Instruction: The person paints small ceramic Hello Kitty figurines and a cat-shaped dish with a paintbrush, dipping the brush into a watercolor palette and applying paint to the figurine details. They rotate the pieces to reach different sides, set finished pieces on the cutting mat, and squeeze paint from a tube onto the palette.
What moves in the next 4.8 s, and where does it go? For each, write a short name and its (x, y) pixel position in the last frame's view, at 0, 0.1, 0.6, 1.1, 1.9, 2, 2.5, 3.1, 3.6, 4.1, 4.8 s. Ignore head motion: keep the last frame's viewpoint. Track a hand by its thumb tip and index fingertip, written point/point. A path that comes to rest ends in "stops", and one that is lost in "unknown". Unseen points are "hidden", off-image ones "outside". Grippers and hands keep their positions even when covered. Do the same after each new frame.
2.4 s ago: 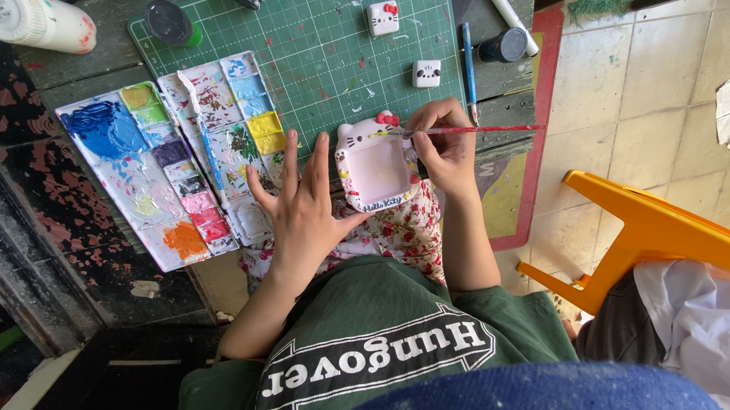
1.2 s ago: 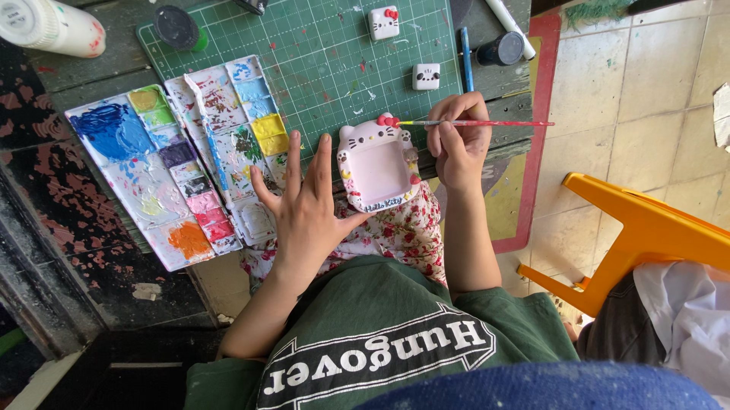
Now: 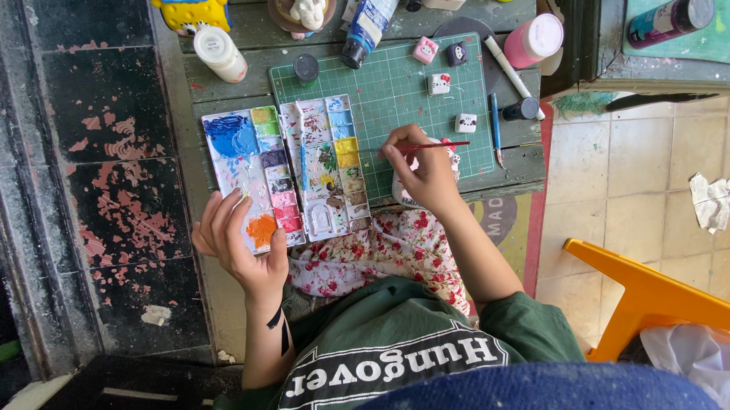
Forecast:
red-handled paintbrush: (424, 146) (412, 152) (397, 155) (410, 152) (540, 150) (528, 152) (513, 143) stops
left hand: (283, 226)/(249, 203) (286, 225)/(255, 201) (303, 220)/(279, 196) (308, 219)/(285, 195) (413, 216)/(401, 182) (428, 216)/(416, 174) (437, 201)/(421, 153) (434, 195)/(411, 147) stops
right hand: (387, 150)/(391, 146) (379, 155)/(384, 151) (373, 155)/(377, 147) (381, 147)/(385, 145) (504, 131)/(507, 132) (500, 139)/(502, 141) (482, 137)/(489, 137) stops

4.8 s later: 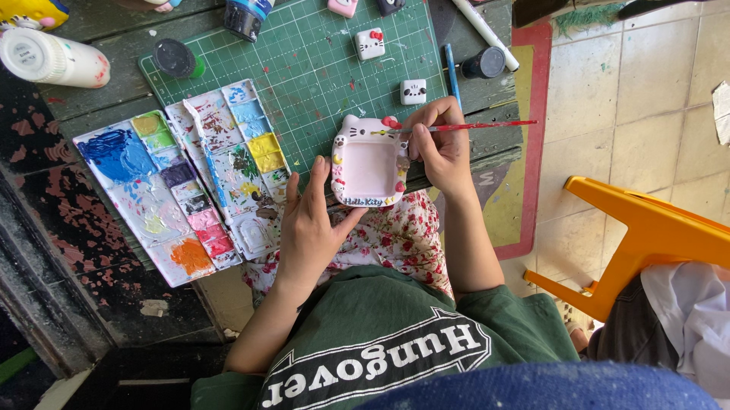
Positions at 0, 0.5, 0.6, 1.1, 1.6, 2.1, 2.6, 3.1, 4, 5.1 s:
red-handled paintbrush: (457, 126) (457, 127) (459, 127) (476, 122) (470, 139) (484, 165) (476, 158) (477, 160) (479, 159) (505, 154)
left hand: (364, 206)/(316, 161) (365, 206)/(317, 161) (364, 206)/(318, 160) (361, 208)/(319, 160) (403, 204)/(337, 162) (382, 206)/(332, 159) (381, 204)/(330, 154) (381, 201)/(329, 155) (381, 200)/(331, 155) (397, 209)/(330, 188)
right hand: (418, 122)/(429, 121) (419, 123)/(430, 121) (419, 122)/(430, 121) (454, 110)/(450, 103) (441, 124)/(439, 115) (438, 153)/(451, 148) (430, 149)/(441, 143) (430, 149)/(441, 145) (432, 149)/(442, 145) (476, 133)/(485, 132)

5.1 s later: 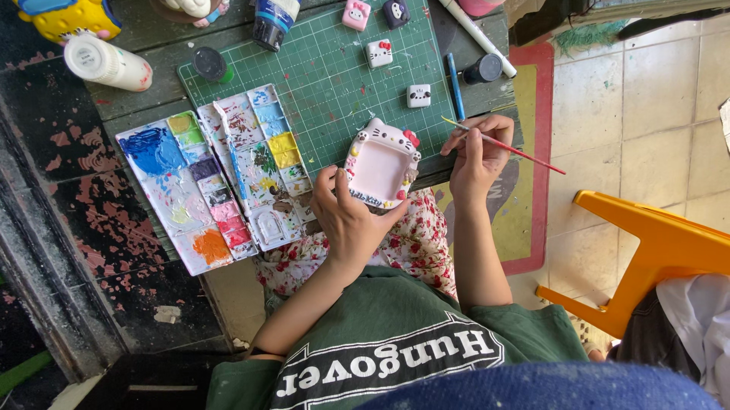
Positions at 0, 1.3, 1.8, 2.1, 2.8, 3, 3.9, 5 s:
red-handled paintbrush: (502, 145) (459, 145) (470, 157) (464, 187) (438, 205) stops
pink Hello Kitty dish: (380, 166) (379, 155) (377, 142) stops
left hand: (403, 198)/(342, 170) (365, 207)/(339, 186) (384, 213)/(370, 189) (370, 205)/(362, 187) (375, 206)/(368, 181) stops
right hand: (475, 126)/(483, 125) (441, 134)/(443, 136) (454, 139)/(457, 143) (442, 172)/(449, 174) (407, 187)/(419, 189) stops

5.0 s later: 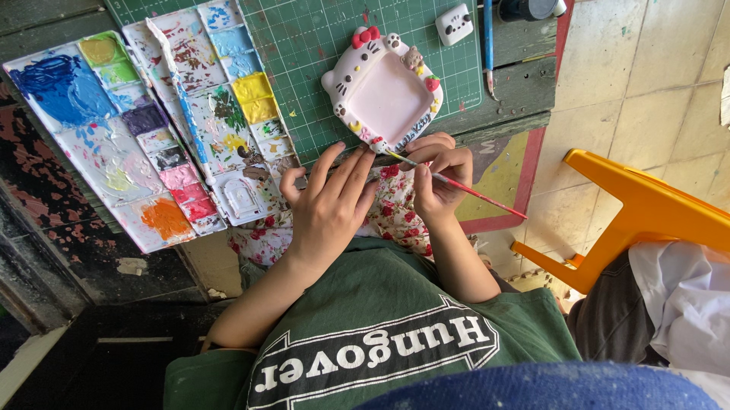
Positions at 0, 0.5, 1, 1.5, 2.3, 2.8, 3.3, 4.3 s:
red-handled paintbrush: (456, 184) (458, 185) (456, 185) (462, 182) (502, 150) (522, 185) (477, 229) (510, 154)
left hand: (373, 181)/(367, 152) (372, 184)/(367, 153) (372, 183)/(368, 152) (373, 183)/(368, 154) (385, 199)/(347, 158) (303, 219)/(290, 219) (218, 299)/(205, 306) (251, 204)/(236, 209)
right hand: (419, 159)/(433, 164) (419, 159)/(434, 166) (415, 158)/(431, 164) (427, 159)/(440, 164) (479, 125)/(486, 124) (511, 151)/(510, 152) (459, 199)/(461, 203) (489, 133)/(494, 128)

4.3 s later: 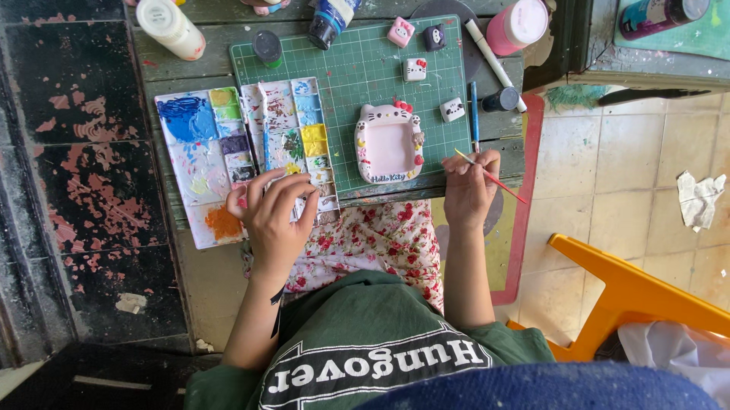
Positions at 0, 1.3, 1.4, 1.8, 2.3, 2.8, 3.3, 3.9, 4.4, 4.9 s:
red-handled paintbrush: (490, 177) (487, 160) (487, 158) (485, 157) (476, 165) (472, 171) (492, 168) (503, 168) (509, 170) (478, 173)
left hand: (318, 190)/(308, 192) (369, 171)/(351, 170) (370, 169)/(354, 167) (375, 167)/(359, 164) (375, 169)/(360, 169) (379, 171)/(363, 170) (372, 184)/(357, 184) (333, 180)/(325, 183) (361, 174)/(342, 146) (398, 191)/(360, 142)
right hand: (477, 162)/(480, 161) (471, 152)/(474, 152) (471, 152)/(474, 151) (468, 149)/(472, 150) (459, 156)/(464, 157) (460, 162)/(462, 164) (471, 155)/(476, 157) (493, 152)/(490, 154) (500, 152)/(498, 153) (463, 162)/(465, 167)

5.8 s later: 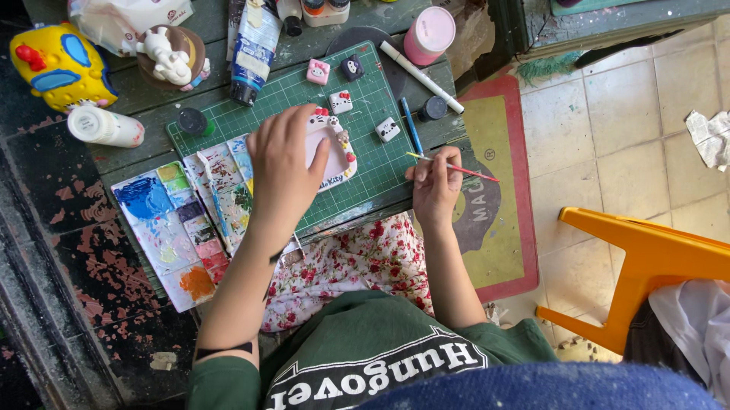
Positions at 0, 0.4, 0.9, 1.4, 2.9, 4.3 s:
red-handled paintbrush: (453, 166) (459, 159) (462, 162) (461, 163) (393, 277) (437, 342)
small white Hello Kitty cube with red bow: (340, 101) (340, 101) (340, 101) (342, 100) (346, 224) (348, 302)
left hand: (324, 145)/(308, 111) (350, 108)/(346, 78) (356, 105)/(347, 65) (354, 105)/(353, 66) (341, 260)/(329, 234) (340, 366)/(324, 342)
right hand: (444, 143)/(440, 147) (449, 136)/(447, 138) (455, 136)/(450, 140) (453, 138)/(450, 141) (353, 258)/(371, 249) (419, 336)/(411, 326)

